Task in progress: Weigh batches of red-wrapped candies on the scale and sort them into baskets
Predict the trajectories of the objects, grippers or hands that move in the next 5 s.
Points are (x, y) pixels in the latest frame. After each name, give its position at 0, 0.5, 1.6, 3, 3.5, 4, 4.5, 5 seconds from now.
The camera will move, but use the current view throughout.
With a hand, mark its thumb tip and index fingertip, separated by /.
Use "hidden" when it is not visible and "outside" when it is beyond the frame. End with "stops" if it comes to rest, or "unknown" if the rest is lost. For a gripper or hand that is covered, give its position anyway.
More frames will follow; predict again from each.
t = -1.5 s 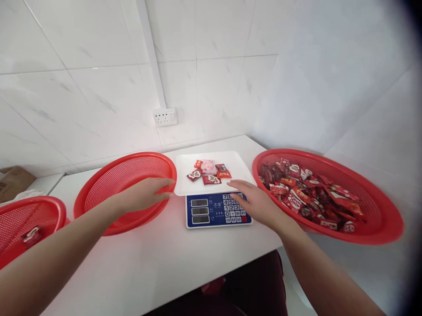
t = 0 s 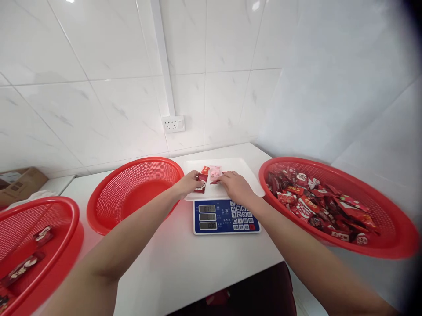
pink candy packet: (216, 173) (216, 173) (216, 173) (216, 173) (215, 172) (215, 172) (228, 176) (174, 182)
dark red candy with white label: (200, 178) (207, 175) (164, 188) hidden hidden hidden hidden hidden
red candy with white label: (200, 186) (208, 186) (163, 193) hidden hidden hidden hidden (160, 209)
small dark and red candies: (225, 175) (223, 175) (230, 177) (231, 172) (190, 181) hidden hidden hidden
left hand: (206, 182)/(204, 178) (217, 181)/(215, 175) (166, 184)/(167, 183) (198, 182)/(198, 176) (192, 184)/(195, 177) (197, 177)/(197, 171) (208, 172)/(206, 169) (152, 193)/(152, 193)
right hand: (221, 181)/(215, 181) (218, 176)/(215, 181) (233, 184)/(231, 179) (231, 173)/(228, 176) (217, 177)/(215, 172) (215, 179)/(212, 175) (232, 176)/(227, 172) (178, 177)/(178, 169)

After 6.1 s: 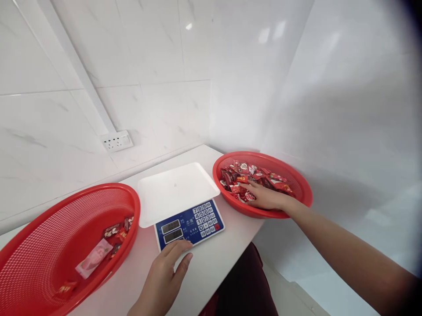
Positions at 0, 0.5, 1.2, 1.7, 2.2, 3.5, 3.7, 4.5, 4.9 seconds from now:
long red and yellow packet: hidden hidden hidden (275, 169) (198, 191) (179, 180) stops
small red candy with dark label: hidden hidden hidden hidden (184, 186) (164, 185) stops
left hand: (188, 254)/(193, 247) (180, 255)/(185, 250) (185, 251)/(187, 244) (189, 248)/(192, 243) (179, 187)/(181, 183) (168, 231)/(168, 222) (178, 233)/(178, 225) unknown
right hand: (247, 203)/(239, 184) (249, 196)/(241, 184) (268, 188)/(266, 176) (265, 172)/(261, 170) (187, 192)/(184, 187) (259, 183)/(256, 169) (266, 193)/(264, 174) (249, 158)/(244, 166) (183, 213)/(182, 218)

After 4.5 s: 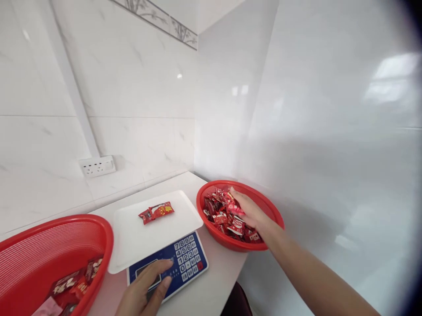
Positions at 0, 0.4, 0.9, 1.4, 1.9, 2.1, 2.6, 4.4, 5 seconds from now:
plain red candy packet: hidden (161, 251) (148, 230) (152, 232) (149, 227) (149, 225) (150, 225) (148, 228) (148, 228)
red candy with yellow label: hidden (169, 273) (175, 221) (164, 229) (167, 227) (164, 229) (163, 226) stops
right hand: (228, 189)/(225, 196) (165, 250)/(162, 256) (176, 224)/(175, 216) (171, 233)/(164, 223) (167, 236)/(164, 234) (164, 236)/(161, 232) (162, 233)/(161, 223) (245, 217)/(242, 210) (235, 199)/(233, 194)

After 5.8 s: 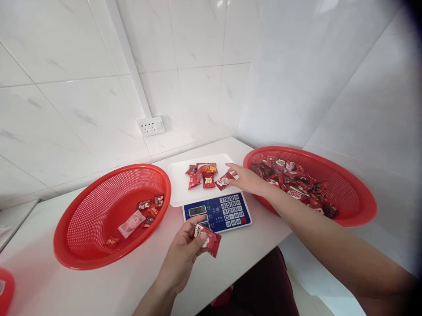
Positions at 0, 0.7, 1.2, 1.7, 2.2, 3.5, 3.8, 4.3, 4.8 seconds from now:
larger red packet with white label: (208, 239) (205, 274) (221, 267) (229, 275) (221, 257) (206, 252) (202, 254) (202, 255) (204, 257)
left hand: (206, 230)/(204, 217) (210, 270)/(206, 252) (228, 265)/(220, 261) (229, 257)/(230, 279) (222, 255)/(222, 265) (210, 250)/(212, 256) (206, 252)/(207, 259) (205, 254)/(206, 260) (207, 256)/(208, 262)
right hand: (226, 180)/(224, 166) (226, 201)/(220, 195) (225, 272)/(230, 282) (232, 271)/(242, 285) (226, 257)/(233, 271) (213, 193)/(210, 183) (204, 193)/(204, 183) (210, 186)/(209, 182) (194, 193)/(191, 181)

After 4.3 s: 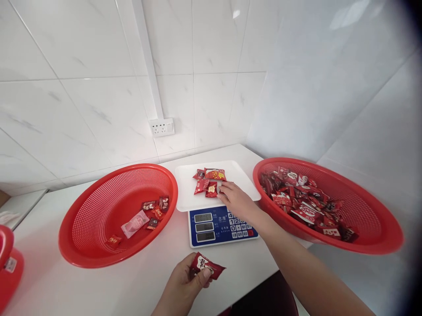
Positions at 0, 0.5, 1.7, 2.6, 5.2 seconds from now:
larger red packet with white label: (208, 266) (209, 267) (209, 270) (222, 265) outside
left hand: (211, 266)/(211, 272) (214, 268)/(213, 274) (215, 272)/(214, 276) (237, 273)/(236, 279) unknown
right hand: (218, 193)/(216, 188) (202, 199)/(199, 186) (212, 196)/(209, 190) (224, 269)/(220, 265) unknown

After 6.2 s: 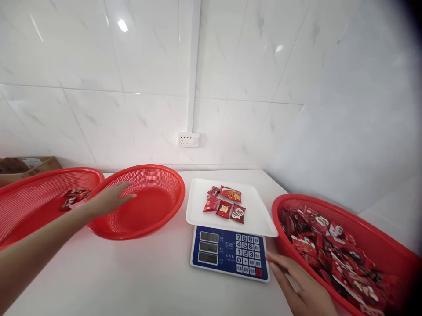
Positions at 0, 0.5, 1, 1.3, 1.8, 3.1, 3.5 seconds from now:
left hand: (127, 192)/(130, 182) (167, 231)/(174, 217) (208, 251)/(215, 247) (218, 268)/(222, 265) (212, 234)/(215, 237) (221, 194)/(219, 189) (226, 193)/(224, 188)

